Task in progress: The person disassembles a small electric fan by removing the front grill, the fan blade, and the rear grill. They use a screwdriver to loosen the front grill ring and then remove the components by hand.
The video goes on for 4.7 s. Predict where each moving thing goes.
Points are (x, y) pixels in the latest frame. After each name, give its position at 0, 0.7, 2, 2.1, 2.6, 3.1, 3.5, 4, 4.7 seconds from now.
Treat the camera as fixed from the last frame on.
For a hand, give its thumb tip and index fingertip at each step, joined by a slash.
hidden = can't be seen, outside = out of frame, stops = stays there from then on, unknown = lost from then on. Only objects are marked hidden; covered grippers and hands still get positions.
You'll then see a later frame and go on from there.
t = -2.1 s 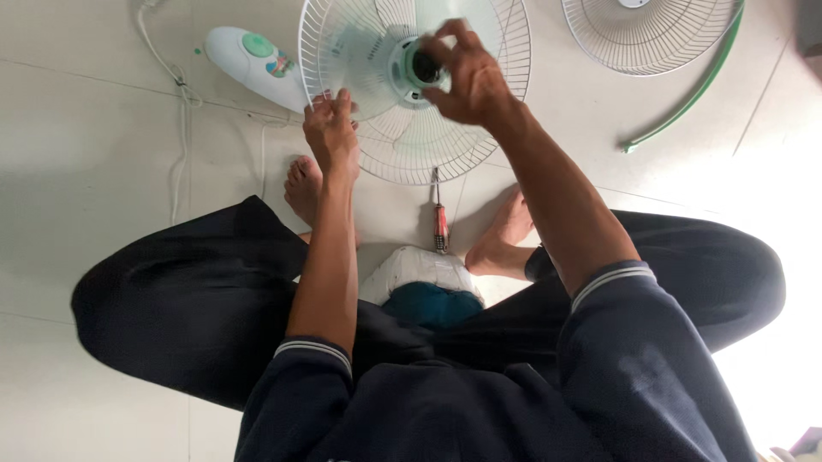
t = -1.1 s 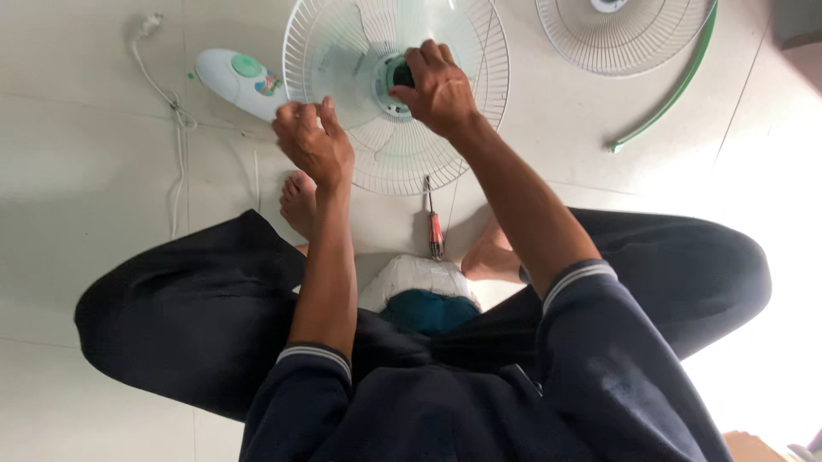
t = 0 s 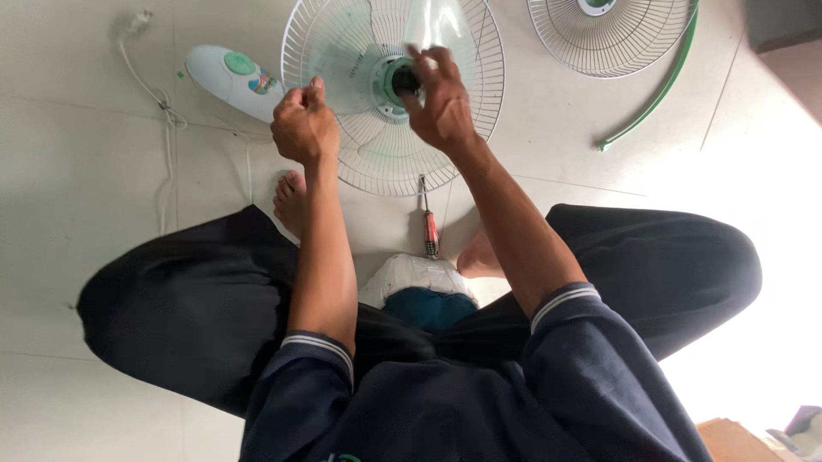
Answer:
black round blade cap: (406, 81) (406, 77) (435, 64) (434, 67) (461, 61) (574, 56) (622, 31) (606, 25) outside
translucent green fan blade: (401, 82) (402, 79) (403, 80) (403, 81) (406, 80) (406, 83) (406, 92) (417, 96) (419, 85)
left hand: (315, 77)/(319, 96) (314, 74)/(318, 97) (315, 71)/(316, 88) (316, 74)/(314, 86) (315, 76)/(315, 81) (312, 82)/(311, 83) (312, 92)/(309, 91) (330, 89)/(328, 91) (323, 88)/(324, 89)
right hand: (409, 81)/(413, 65) (406, 101)/(408, 61) (455, 61)/(433, 36) (457, 62)/(431, 39) (487, 55)/(460, 40) (595, 59)/(582, 47) (638, 40)/(636, 21) (604, 28)/(608, 12) (628, 13)/outside

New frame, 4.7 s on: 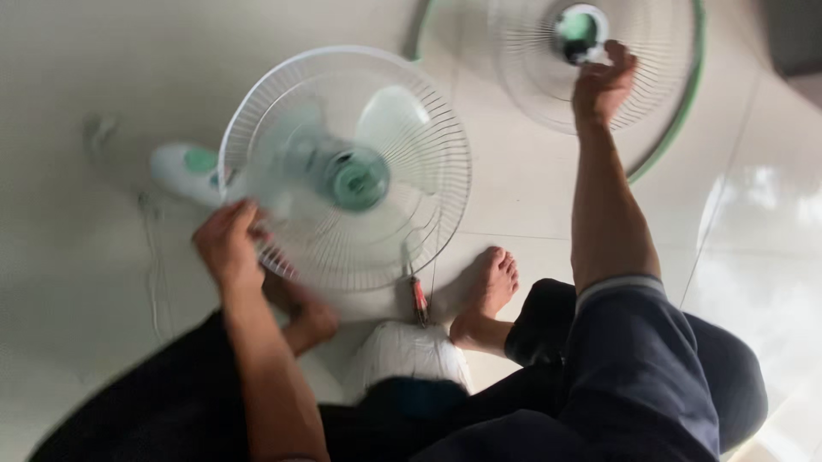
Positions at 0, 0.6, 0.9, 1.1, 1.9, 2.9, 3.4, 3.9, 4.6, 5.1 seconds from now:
translucent green fan blade: (357, 181) (329, 184) (323, 178) (324, 181) (329, 181) (328, 182) (332, 182) (330, 184) (335, 179) (325, 175)
left hand: (249, 205)/(254, 202) (233, 199)/(242, 195) (230, 198)/(239, 193) (231, 198)/(239, 192) (235, 199)/(241, 191) (234, 202)/(242, 194) (237, 199)/(244, 194) (234, 194)/(245, 193) (255, 211)/(183, 204) (298, 197)/(263, 186)
right hand: (596, 65)/(607, 43) (315, 110)/(303, 96) (326, 121)/(320, 63) (321, 117)/(328, 64) (319, 92)/(335, 61) (321, 74)/(333, 60) (385, 29)/outside (391, 53)/outside (322, 209)/(319, 148) (322, 196)/(314, 150)

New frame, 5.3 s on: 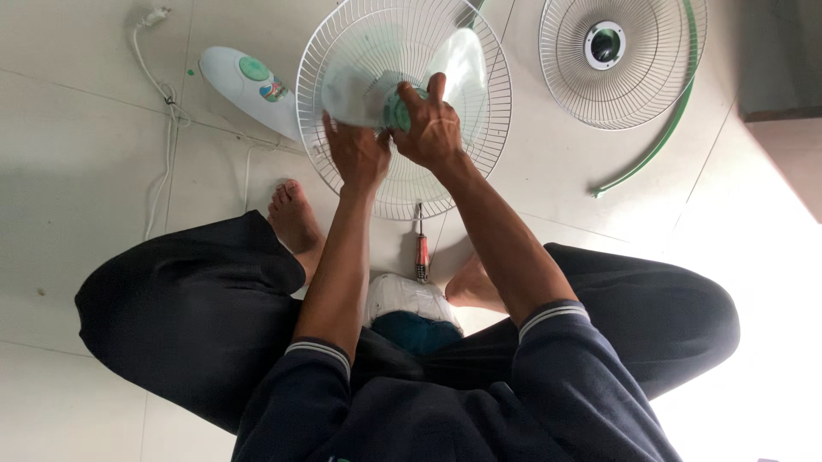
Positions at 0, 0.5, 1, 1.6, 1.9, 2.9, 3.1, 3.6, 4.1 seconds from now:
left hand: (387, 131)/(370, 100) (395, 131)/(381, 97) (401, 131)/(391, 100) (405, 121)/(394, 95) (398, 114)/(395, 92) (405, 116)/(393, 99) (401, 110)/(392, 87) (402, 112)/(395, 90) (406, 112)/(394, 98)
right hand: (402, 132)/(405, 87) (403, 139)/(404, 91) (413, 135)/(405, 92) (409, 140)/(404, 90) (411, 141)/(412, 78) (418, 141)/(405, 84) (414, 144)/(408, 84) (410, 142)/(411, 81) (421, 139)/(404, 85)

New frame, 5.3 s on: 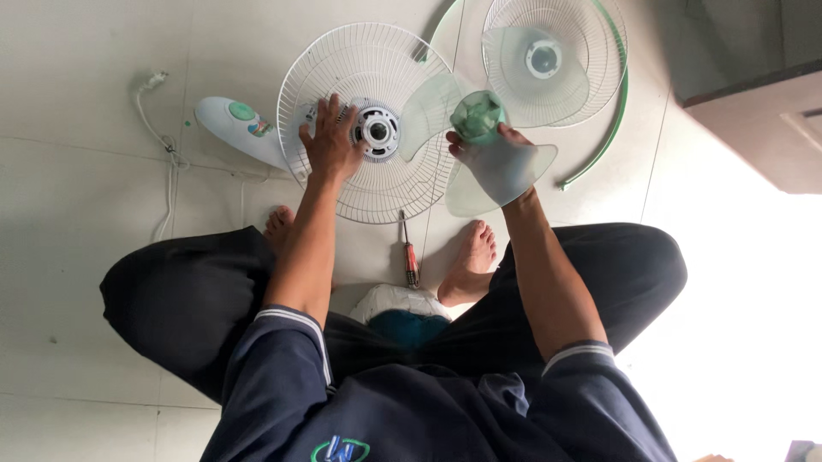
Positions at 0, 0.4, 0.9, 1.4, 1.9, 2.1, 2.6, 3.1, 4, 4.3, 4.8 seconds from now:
translucent green fan blade: (478, 117) (475, 128) (445, 93) (462, 82) (570, 43) (580, 33) (571, 35) (542, 61) stops
left hand: (366, 146)/(352, 109) (396, 129)/(388, 127) (382, 111)/(366, 88) (393, 109)/(374, 85) (316, 101)/(293, 46) (331, 111)/(315, 58) (341, 115)/(324, 77) (338, 127)/(320, 94) (322, 158)/(304, 126) (303, 137)/(291, 90) (362, 179)/(344, 117)
right hand: (501, 126)/(468, 113) (508, 139)/(470, 124) (530, 135)/(488, 132) (521, 134)/(510, 123) (594, 89)/(590, 80) (597, 76)/(593, 68) (572, 76)/(573, 62) (529, 121)/(530, 101) (519, 95)/(529, 73) (456, 111)/(468, 92) (366, 160)/(363, 111)

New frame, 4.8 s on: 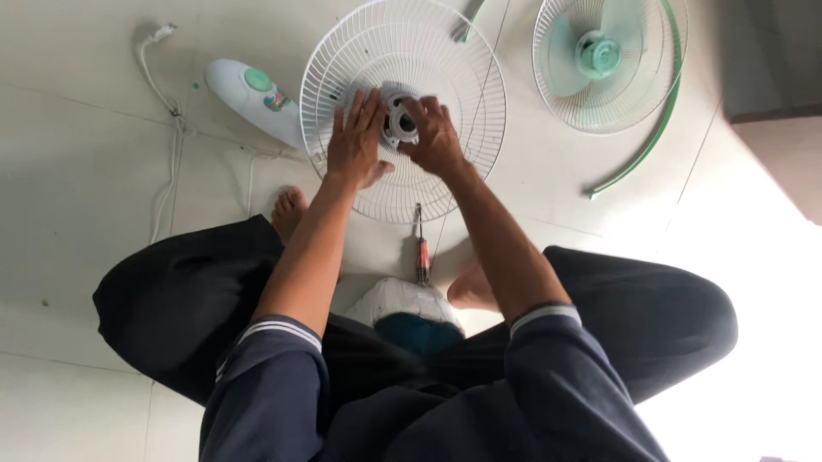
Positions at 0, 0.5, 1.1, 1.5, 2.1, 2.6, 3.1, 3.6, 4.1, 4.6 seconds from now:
white plastic grill lock nut: (406, 122) (409, 115) (416, 113) stops
left hand: (392, 168)/(381, 98) (397, 166)/(383, 97) (407, 165)/(393, 94) (408, 166)/(396, 93) (407, 166)/(397, 93) (411, 161)/(395, 90) stops
right hand: (399, 148)/(403, 95) (402, 137)/(407, 96) (404, 136)/(428, 96) (411, 129)/(415, 93) (403, 135)/(435, 104) (400, 127)/(438, 112) (402, 115)/(419, 89) (414, 129)/(400, 90) (443, 124)/(450, 93) (427, 139)/(435, 93)

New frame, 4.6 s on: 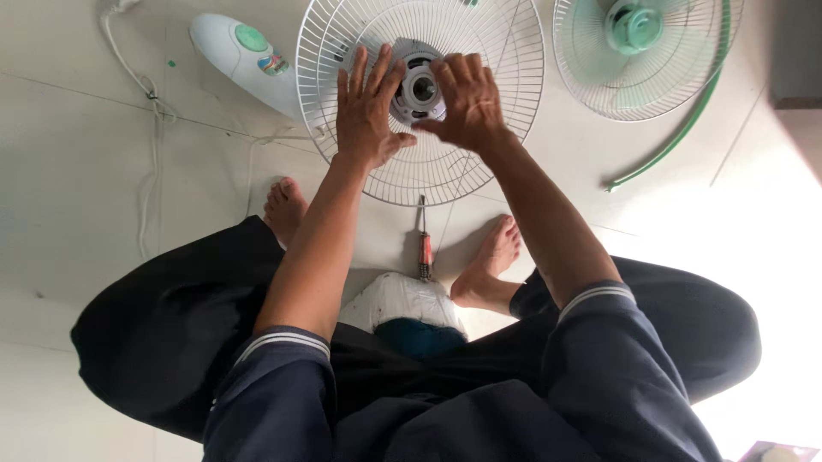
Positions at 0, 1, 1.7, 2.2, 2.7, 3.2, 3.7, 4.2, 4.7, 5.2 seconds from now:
right hand: (434, 119)/(446, 67) (435, 108)/(436, 47) (427, 107)/(428, 53) (422, 112)/(448, 58) (416, 109)/(453, 50) (415, 111)/(448, 69) (430, 121)/(463, 78) (433, 109)/(455, 73) (416, 116)/(440, 60) (422, 109)/(441, 56)

